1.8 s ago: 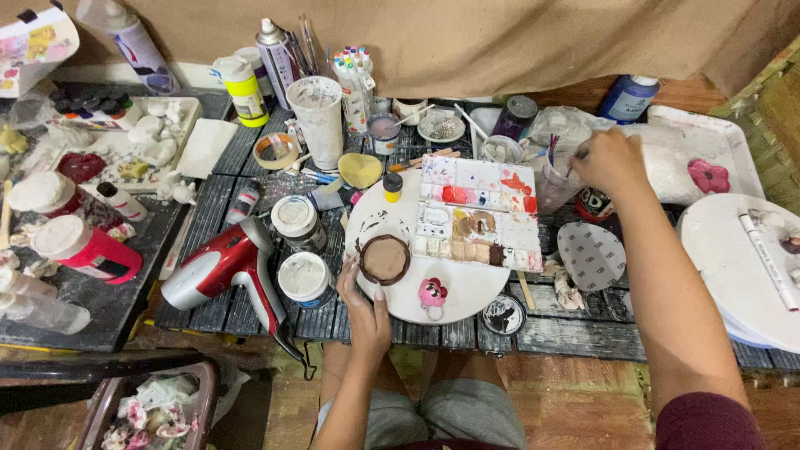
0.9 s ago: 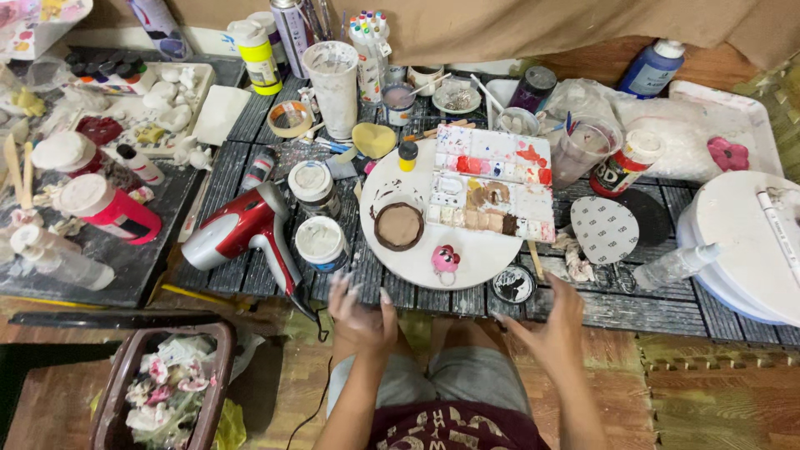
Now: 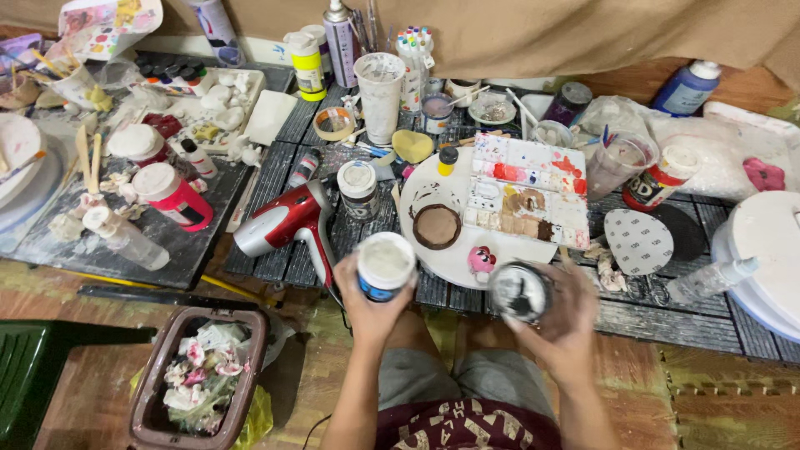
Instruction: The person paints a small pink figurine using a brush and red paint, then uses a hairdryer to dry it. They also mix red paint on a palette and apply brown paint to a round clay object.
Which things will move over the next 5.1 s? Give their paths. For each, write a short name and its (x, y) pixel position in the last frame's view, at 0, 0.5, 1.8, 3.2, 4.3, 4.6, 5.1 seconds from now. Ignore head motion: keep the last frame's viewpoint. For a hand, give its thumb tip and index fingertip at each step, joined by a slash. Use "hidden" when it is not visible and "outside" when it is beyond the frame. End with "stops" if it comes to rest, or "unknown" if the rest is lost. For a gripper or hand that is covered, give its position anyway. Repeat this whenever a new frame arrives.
round brown clay dish: (438, 226) (438, 226) (438, 226) (438, 226) (430, 230) (450, 251) (465, 271)
white jar with blue and black label: (385, 266) (433, 310) (484, 305) (378, 296) (370, 248) stops
black jar lid: (519, 291) (476, 299) (535, 322) (396, 272) (367, 234) stops
left hand: (411, 283)/(359, 252) (443, 332)/(430, 278) (450, 268)/(477, 324) (387, 320)/(376, 274) (380, 271)/(324, 257) (391, 269)/(399, 240) (435, 245)/(478, 242)
right hand: (512, 322)/(566, 262) (462, 329)/(467, 268) (520, 336)/(533, 288) (388, 294)/(394, 243) (421, 257)/(449, 206) (439, 283)/(488, 247) (460, 304)/(502, 250)

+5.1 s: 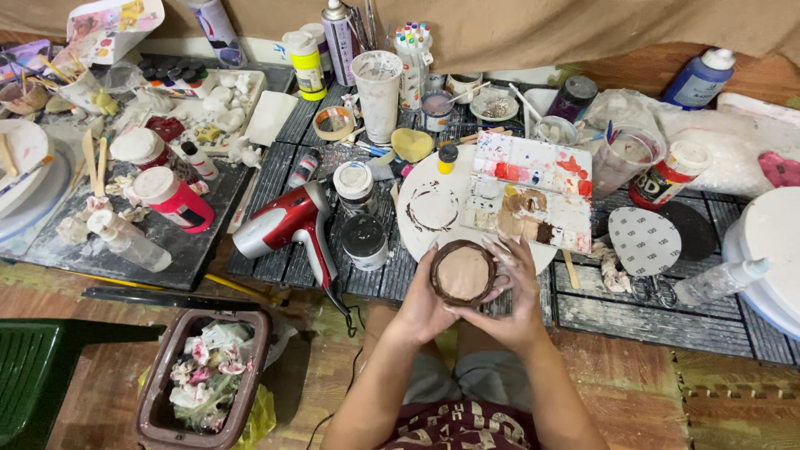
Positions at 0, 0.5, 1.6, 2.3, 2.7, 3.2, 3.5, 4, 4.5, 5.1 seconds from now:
round brown clay dish: (462, 273) (481, 278) (493, 276) (559, 253) (560, 254) (504, 277) (485, 277) (471, 303) (436, 260) (420, 247)
red-handled paintbrush: (612, 136) (612, 136) (612, 136) (612, 136) (612, 136) (612, 136) (612, 136) (612, 136) (612, 136) (642, 122)
left hand: (431, 247)/(476, 243) (451, 253)/(493, 249) (462, 257)/(496, 239) (477, 262)/(484, 230) (523, 293)/(515, 247) (467, 282)/(494, 258) (456, 278)/(461, 247) (454, 289)/(475, 272) (410, 242)/(448, 232) (396, 234)/(429, 216)
right hand: (457, 307)/(497, 252) (479, 310)/(527, 260) (484, 311)/(552, 261) (609, 270)/(536, 245) (607, 270)/(534, 251) (495, 308)/(563, 263) (487, 312)/(505, 270) (462, 332)/(477, 270) (590, 234)/(605, 201) (614, 148)/(621, 134)

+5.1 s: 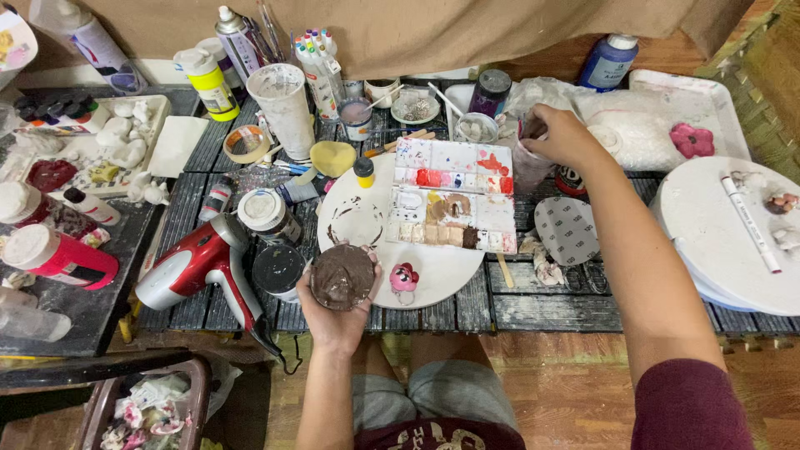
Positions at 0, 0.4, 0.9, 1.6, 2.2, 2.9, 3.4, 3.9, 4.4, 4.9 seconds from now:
round brown clay dish: (342, 276) (349, 274) (353, 270) (350, 273) (357, 271) (395, 276) (398, 278) (398, 272) (401, 271) (406, 277)
blue-handled paintbrush: (526, 129) (554, 127) (578, 116) (574, 113) (628, 147) (517, 303) (518, 299) (499, 341) (495, 331) (473, 320)
red-handled paintbrush: (549, 120) (563, 109) (592, 86) (521, 131) stops
left hand: (311, 269)/(345, 244) (316, 263)/(354, 238) (322, 261)/(359, 235) (318, 264)/(356, 240) (325, 261)/(361, 236) (359, 259)/(396, 232) (362, 261)/(398, 232) (365, 260)/(394, 229) (368, 260)/(394, 229) (376, 263)/(406, 234)
right hand: (527, 146)/(532, 132) (565, 109)/(574, 108) (598, 82)/(603, 79) (582, 93)/(593, 90) (657, 134)/(653, 149) (511, 295)/(519, 295) (521, 290)/(522, 298) (500, 334)/(499, 333) (501, 339)/(499, 339) (491, 331)/(501, 326)

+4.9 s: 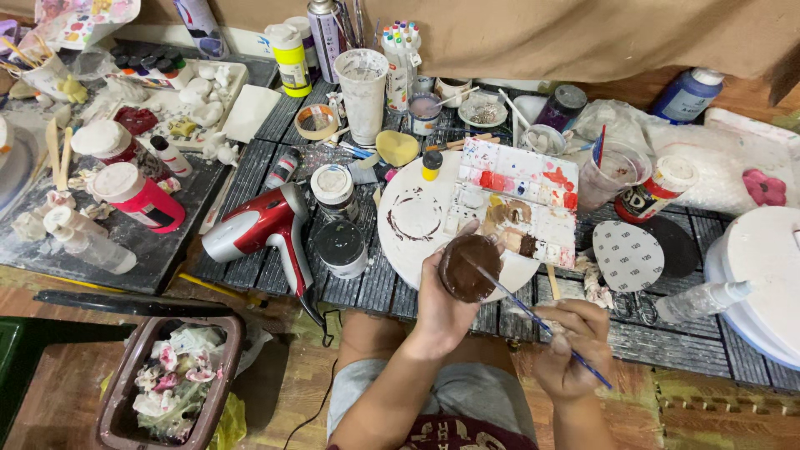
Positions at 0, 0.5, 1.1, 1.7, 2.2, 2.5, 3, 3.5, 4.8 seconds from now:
blue-handled paintbrush: (538, 321) (530, 336) (533, 335) (545, 333) (560, 342) (552, 340) (550, 342) (588, 321) (590, 320)
right hand: (557, 334)/(565, 333) (546, 341)/(542, 340) (549, 349)/(556, 347) (564, 344)/(564, 353) (567, 344)/(565, 354) (561, 339)/(562, 349) (563, 343)/(566, 348) (599, 312)/(598, 325) (613, 313)/(614, 328)

